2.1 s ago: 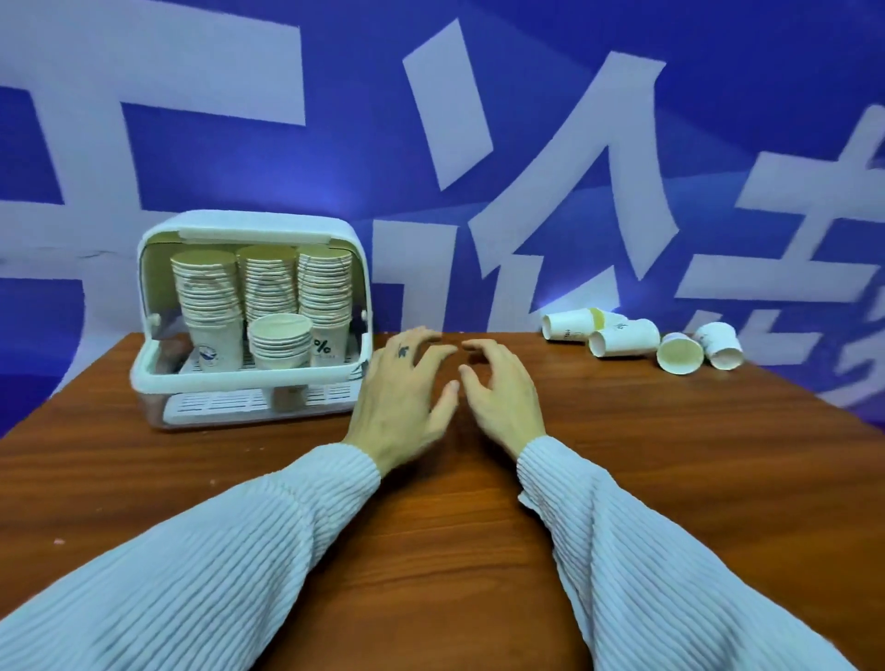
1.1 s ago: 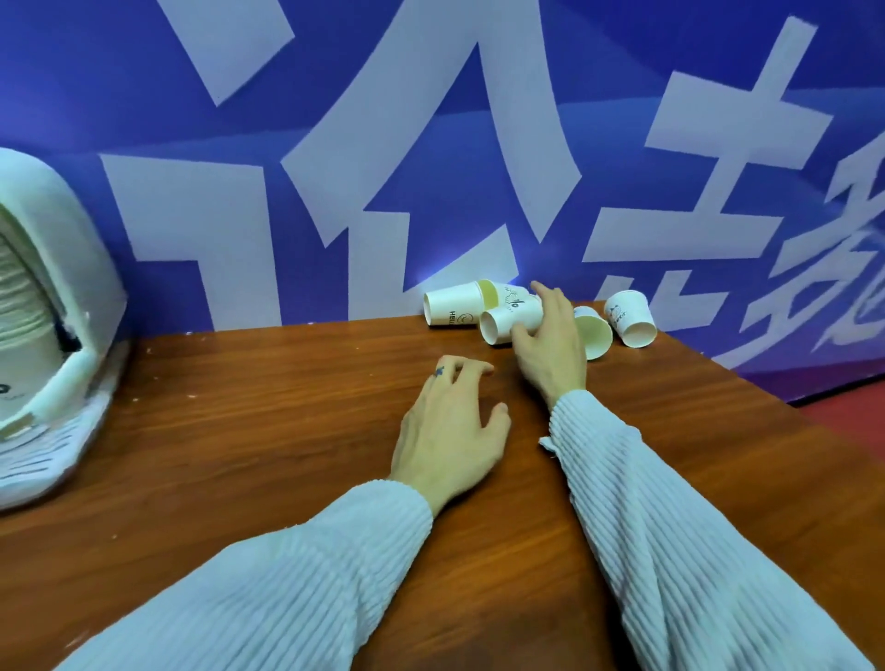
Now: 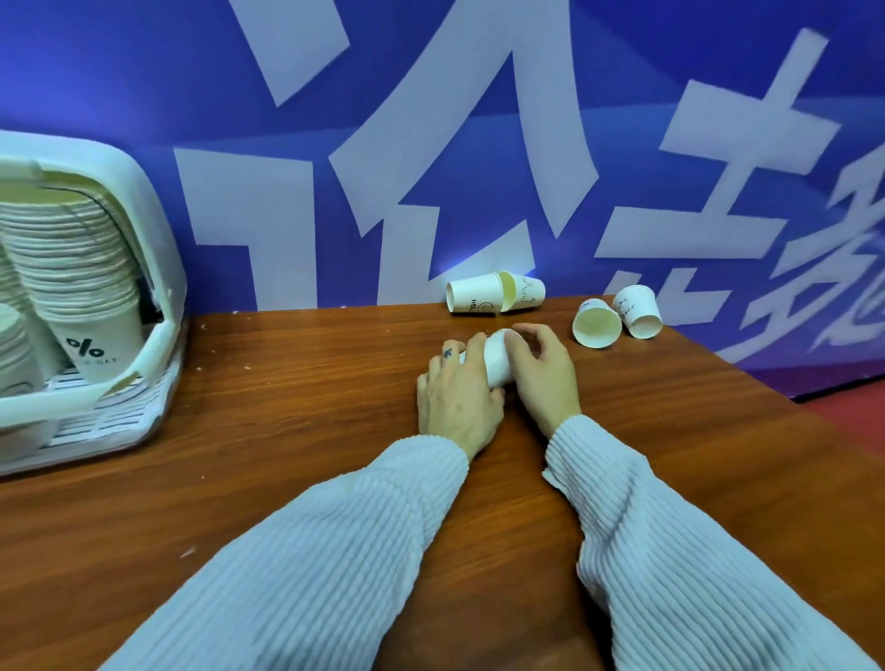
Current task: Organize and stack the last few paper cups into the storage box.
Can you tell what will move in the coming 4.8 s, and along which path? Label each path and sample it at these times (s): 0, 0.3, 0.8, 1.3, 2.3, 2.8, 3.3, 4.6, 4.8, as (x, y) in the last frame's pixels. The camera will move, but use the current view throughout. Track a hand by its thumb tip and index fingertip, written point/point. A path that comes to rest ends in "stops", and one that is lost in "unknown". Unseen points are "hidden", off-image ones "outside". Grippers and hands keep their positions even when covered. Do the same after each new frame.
white paper cup with % logo: (491, 360) (497, 378) (344, 381) outside outside outside outside hidden hidden
white paper cup: hidden (522, 374) (451, 376) (136, 284) hidden hidden hidden hidden hidden
left hand: (498, 384)/(482, 331) (493, 401)/(484, 344) (358, 420)/(336, 339) outside outside outside (412, 397)/(404, 350) (489, 321)/(480, 282) (489, 317)/(479, 269)
right hand: (511, 332)/(505, 332) (520, 351)/(508, 375) (482, 349)/(469, 364) (184, 290)/(174, 285) outside (183, 380)/(196, 315) (452, 386)/(461, 340) (598, 344)/(604, 317) (594, 347)/(602, 321)

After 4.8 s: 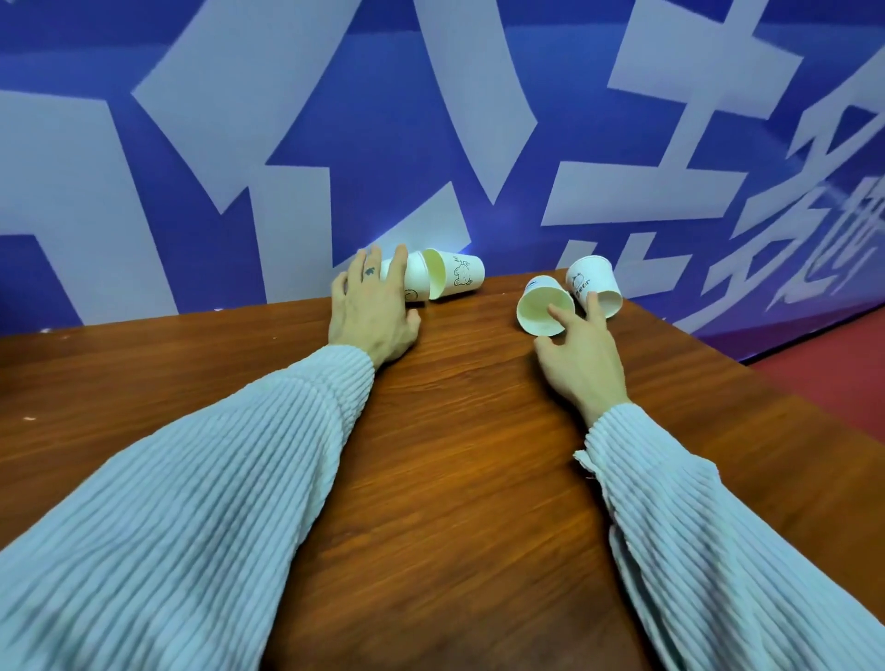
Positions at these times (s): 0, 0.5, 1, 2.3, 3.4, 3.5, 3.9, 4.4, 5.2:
white paper cup with small brown print: (405, 275) (407, 285) (370, 342) hidden outside outside outside outside outside
white paper cup with blue logo: (545, 306) (539, 308) (511, 337) hidden hidden hidden hidden hidden hidden
left hand: (412, 308)/(395, 247) (412, 312)/(384, 275) (387, 377)/(345, 305) unknown
right hand: (543, 336)/(552, 302) (541, 340)/(559, 315) (524, 373)/(541, 333) outside outside outside outside (197, 306)/(189, 321) (590, 348)/(575, 351)

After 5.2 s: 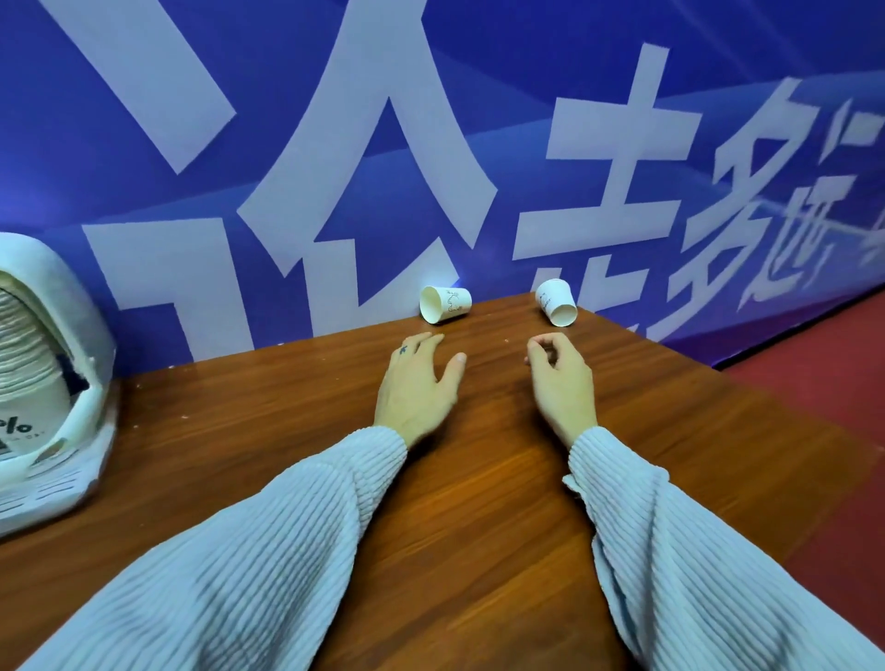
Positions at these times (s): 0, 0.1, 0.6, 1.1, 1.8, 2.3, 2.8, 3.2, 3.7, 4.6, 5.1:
white paper cup with line drawing: (445, 303) (445, 303) (445, 303) (445, 301) (447, 305) (432, 340) (300, 328) (49, 317) outside outside outside
white paper cup with Beer print: (556, 302) (556, 302) (556, 302) (550, 300) (542, 302) (531, 325) (456, 326) (296, 318) outside outside outside
left hand: (460, 352)/(441, 332) (471, 347)/(446, 338) (464, 328)/(439, 303) (469, 317)/(451, 303) (458, 318)/(449, 302) (445, 369)/(434, 338) (315, 381)/(303, 332) (43, 396)/(47, 340) outside outside outside
right hand: (535, 341)/(526, 344) (544, 346)/(541, 342) (548, 317)/(563, 294) (538, 321)/(542, 311) (541, 324)/(559, 313) (528, 352)/(560, 312) (444, 354)/(493, 306) (283, 360)/(349, 289) outside outside outside

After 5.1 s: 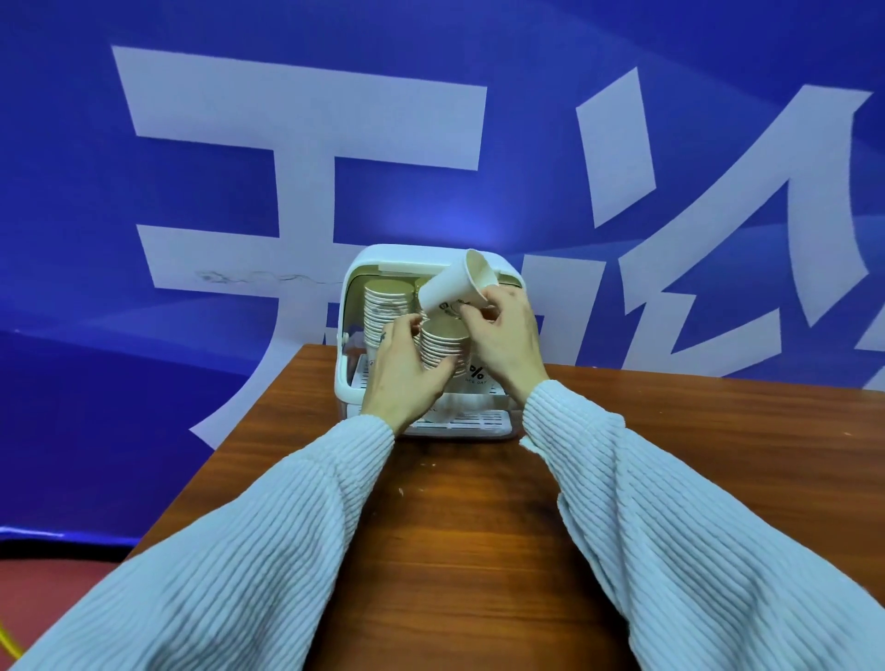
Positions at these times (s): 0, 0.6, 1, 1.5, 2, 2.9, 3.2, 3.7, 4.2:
white paper cup with Beer print: (458, 284) (441, 330) (442, 331) (442, 331) (442, 331) (442, 331) (442, 331) (442, 331) hidden
clear storage box lid with white handle: (426, 268) (426, 268) (426, 268) (433, 293) (433, 299) (434, 304) (436, 315) (438, 341) (449, 369)
left hand: (457, 357)/(422, 318) (434, 367)/(414, 304) (462, 367)/(405, 295) (433, 355)/(411, 344) (465, 387)/(451, 365) (508, 398)/(498, 391) (479, 414)/(474, 419) (436, 390)/(437, 393) (444, 389)/(446, 400)
right hand: (462, 306)/(465, 309) (439, 350)/(449, 318) (479, 304)/(480, 257) (484, 319)/(483, 300) (491, 326)/(479, 303) (496, 335)/(477, 305) (494, 368)/(482, 324) (482, 419)/(482, 362) (516, 425)/(504, 389)

